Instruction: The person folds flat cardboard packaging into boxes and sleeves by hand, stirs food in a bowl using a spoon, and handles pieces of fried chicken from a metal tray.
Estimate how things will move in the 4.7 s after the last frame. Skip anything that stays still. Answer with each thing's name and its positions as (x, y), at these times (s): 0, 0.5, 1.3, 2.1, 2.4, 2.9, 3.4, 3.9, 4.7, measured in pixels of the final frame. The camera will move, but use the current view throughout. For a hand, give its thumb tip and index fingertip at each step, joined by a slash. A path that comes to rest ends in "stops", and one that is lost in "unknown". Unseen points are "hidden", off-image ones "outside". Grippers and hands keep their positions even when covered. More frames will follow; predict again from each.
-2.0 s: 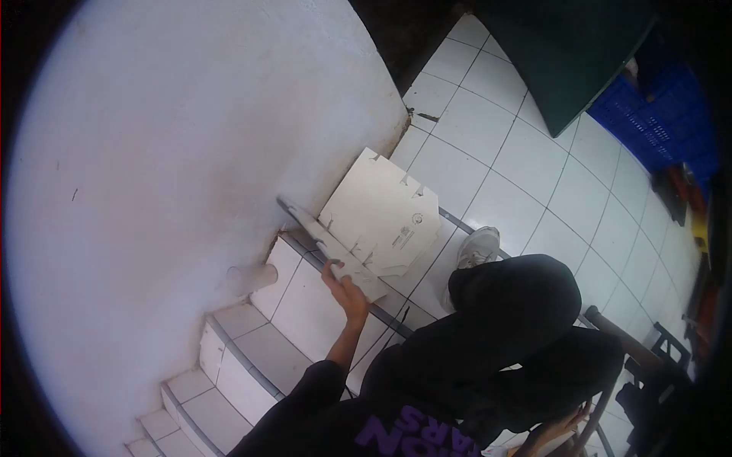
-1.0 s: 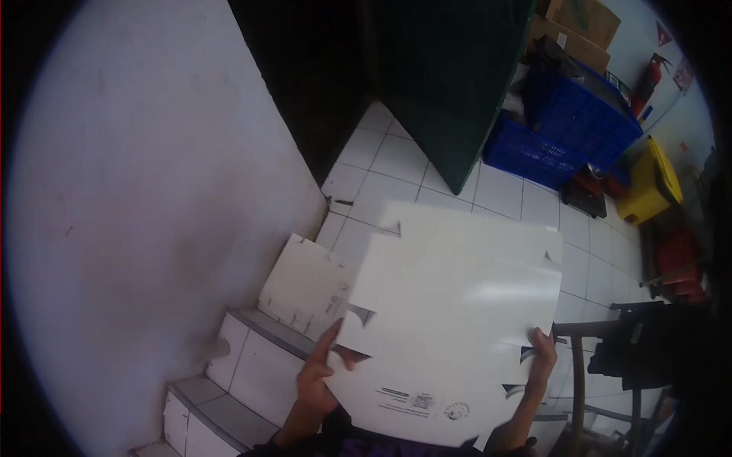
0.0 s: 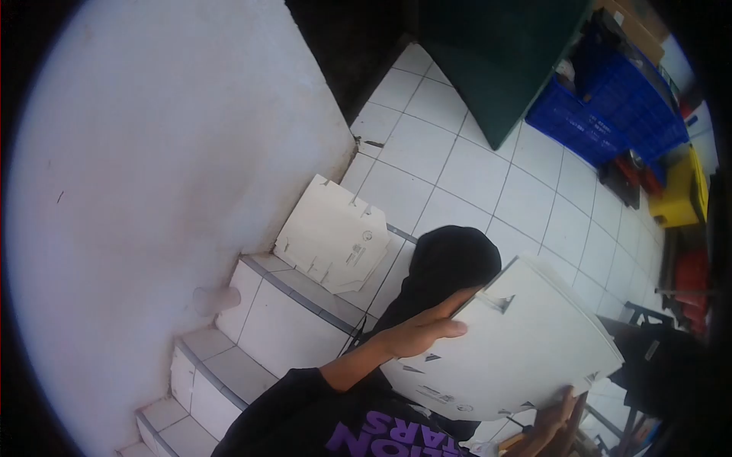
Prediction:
stack of white box blanks: (509, 346) (515, 340) (485, 358) (488, 366) (483, 363) (481, 357) (496, 353) (516, 368) (518, 364)
left hand: (466, 325)/(480, 289) (489, 293)/(490, 278) (409, 297)/(445, 292) (484, 354)/(475, 324) (487, 366)/(476, 328) (445, 329)/(450, 311) (441, 251)/(463, 243) (463, 268)/(485, 258) (526, 318)/(520, 295)
right hand: (570, 390)/(574, 377) (580, 374)/(579, 361) (564, 385)/(561, 362) (512, 386)/(539, 346) (498, 357)/(524, 341) (556, 356)/(576, 348) (591, 353)/(582, 328) (600, 375)/(591, 344) (556, 342)/(590, 310)

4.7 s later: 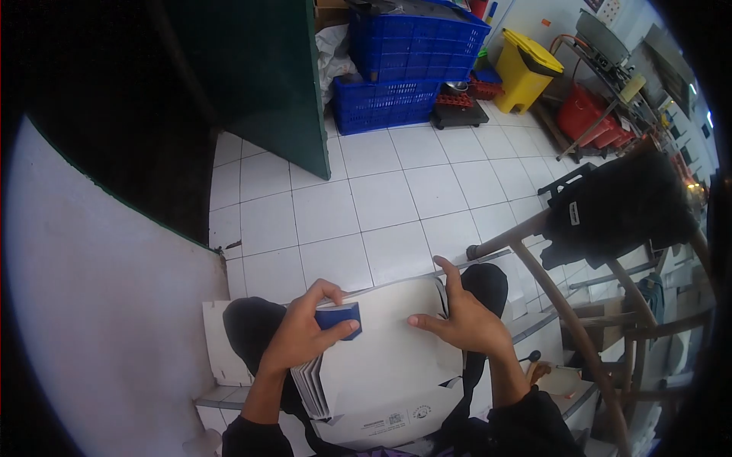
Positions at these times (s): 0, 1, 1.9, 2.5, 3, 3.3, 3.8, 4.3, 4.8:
stack of white box blanks: (387, 360) (372, 364) (376, 365) (388, 374) (404, 380) (371, 370) (322, 363) (322, 365) (376, 372)
left hand: (358, 324)/(338, 311) (319, 343)/(305, 325) (332, 373)/(306, 352) (365, 405)/(340, 385) (399, 432)/(378, 409) (351, 402)/(320, 375) (242, 364)/(239, 337) (264, 423)/(268, 409) (287, 411)/(304, 400)
right hand: (409, 320)/(439, 261) (466, 287)/(429, 256) (426, 288)/(414, 279) (433, 270)/(420, 257) (455, 284)/(420, 278) (454, 270)/(423, 262) (404, 364)/(417, 328) (397, 356)/(394, 345) (484, 354)/(462, 355)

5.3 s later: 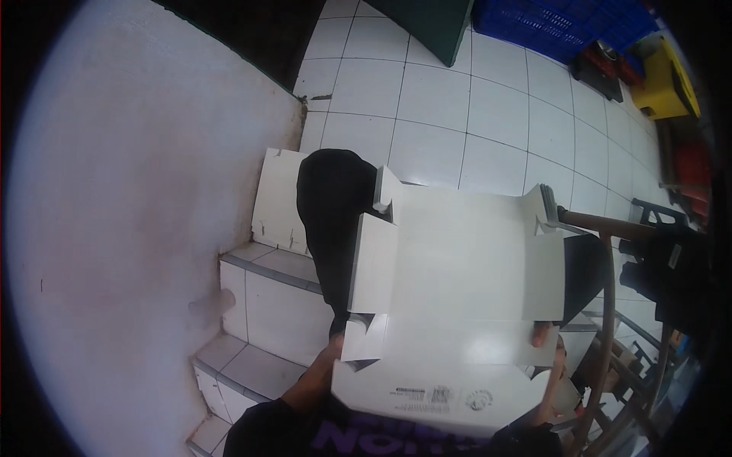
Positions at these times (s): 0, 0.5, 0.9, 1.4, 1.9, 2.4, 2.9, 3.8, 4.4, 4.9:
stack of white box blanks: (455, 303) (439, 297) (439, 294) (452, 259) (414, 258) (296, 330) (291, 260) (307, 228) (323, 224) (289, 226)
white and blue box blank: hidden hidden hidden hidden hidden hidden hidden hidden (192, 220) (625, 362)
left hand: (362, 345)/(391, 325) (410, 350)/(402, 337) (409, 331)/(405, 320) (376, 329)/(381, 276) (327, 329)/(337, 315) (272, 384)/(275, 346) (270, 308)/(274, 278) (323, 271)/(316, 259) (315, 258)/(318, 255) (258, 224)/(337, 184)
right hand: (538, 352)/(523, 343) (482, 352)/(480, 338) (466, 338)/(473, 324) (524, 329)/(555, 267) (505, 304)/(544, 249) (373, 300)/(361, 262) (340, 213)/(333, 190) (317, 181)/(309, 178) (249, 171)/(223, 161) (708, 177)/(677, 84)

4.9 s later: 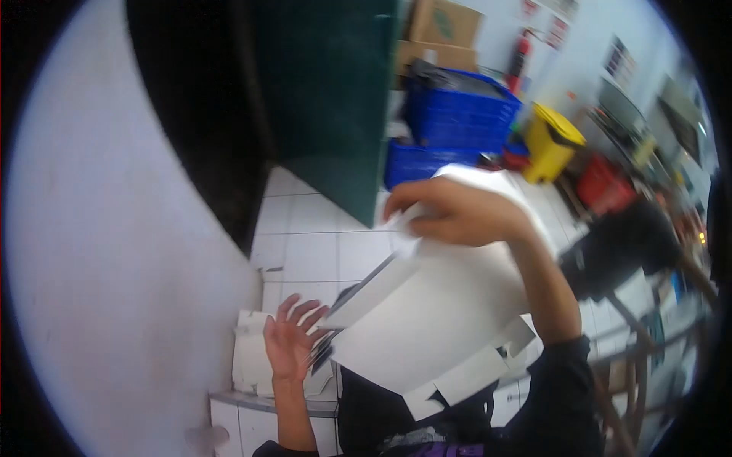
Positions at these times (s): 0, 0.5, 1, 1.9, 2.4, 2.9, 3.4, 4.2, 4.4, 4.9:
white and blue box blank: (435, 303) (411, 347) (378, 348) (404, 336) (469, 353) (536, 368) (497, 348) (484, 340) (476, 335) (470, 330)
plastic bowl of food: hidden (530, 343) (496, 360) (511, 435) (507, 444) stops
left hand: (272, 318)/(305, 301) (343, 382)/(331, 356) (343, 387)/(321, 367) (340, 322)/(340, 308) (456, 349)/(458, 328) (485, 359)/(485, 337) (483, 351)/(484, 328) (456, 333)/(467, 323) (446, 332)/(454, 320) (425, 328)/(447, 321)
right hand: (413, 231)/(390, 218) (462, 359)/(476, 342) (476, 373)/(485, 373) (491, 455)/(495, 456) (520, 456)/(532, 448) (543, 426)/(547, 400) outside outside outside outside

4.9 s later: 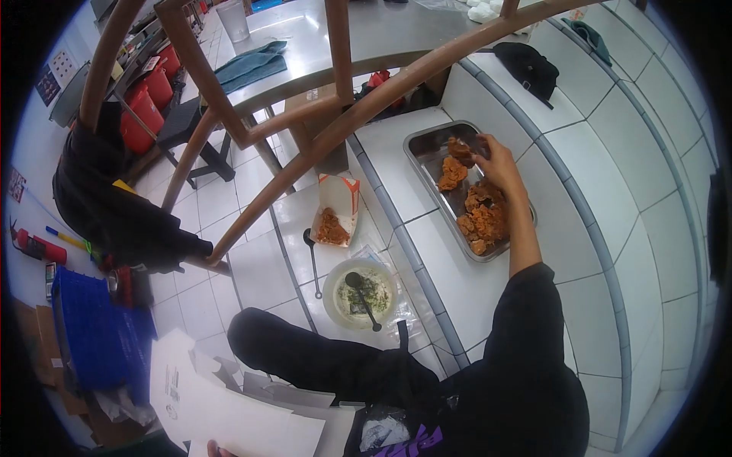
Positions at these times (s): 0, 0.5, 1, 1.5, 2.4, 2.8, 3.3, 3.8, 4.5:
white and blue box blank: (226, 409) (230, 407) (231, 414) (231, 413) (230, 412) (231, 413) (231, 412) (232, 412) (195, 419)
small fried chicken piece: (480, 197) (472, 182) (472, 178) (472, 178) hidden hidden hidden hidden hidden
large fried chicken piece: (484, 222) (484, 222) (487, 222) (492, 195) (483, 190) (482, 190) (475, 173) (476, 172) hidden
left hand: outside/(223, 450) (227, 455)/(219, 439) outside/(223, 444) outside/(222, 448) outside/(223, 444) outside/(220, 444) outside/(222, 443) outside/(221, 444) outside/(188, 446)
right hand: (477, 155)/(479, 140) (485, 188)/(483, 174) (514, 213)/(508, 198) (509, 195)/(505, 182) (477, 243)/(486, 239) (508, 214)/(504, 185) (494, 179)/(498, 158) (498, 201)/(498, 196) unknown

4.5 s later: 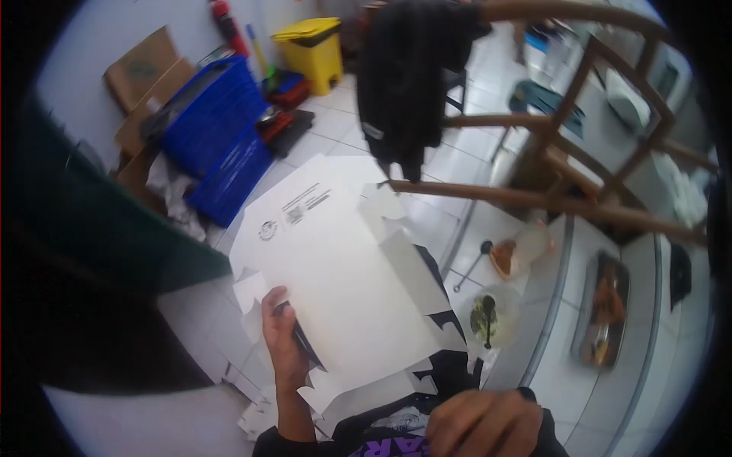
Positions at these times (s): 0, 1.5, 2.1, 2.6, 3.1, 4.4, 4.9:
white and blue box blank: (337, 280) (140, 265) (153, 232) (159, 235) (152, 216) (148, 258) (157, 253)
left hand: (286, 307)/(281, 289) (132, 290)/(132, 307) (145, 258)/(154, 250) (136, 277)/(147, 253) (160, 259)/(171, 246) (149, 280)/(159, 264) (157, 274)/(166, 260)
right hand: outside (189, 242)/(172, 200) (214, 202)/(216, 161) (204, 213)/(212, 208) (215, 192)/(224, 184) (341, 278)/(336, 240) (199, 257)/(178, 220)

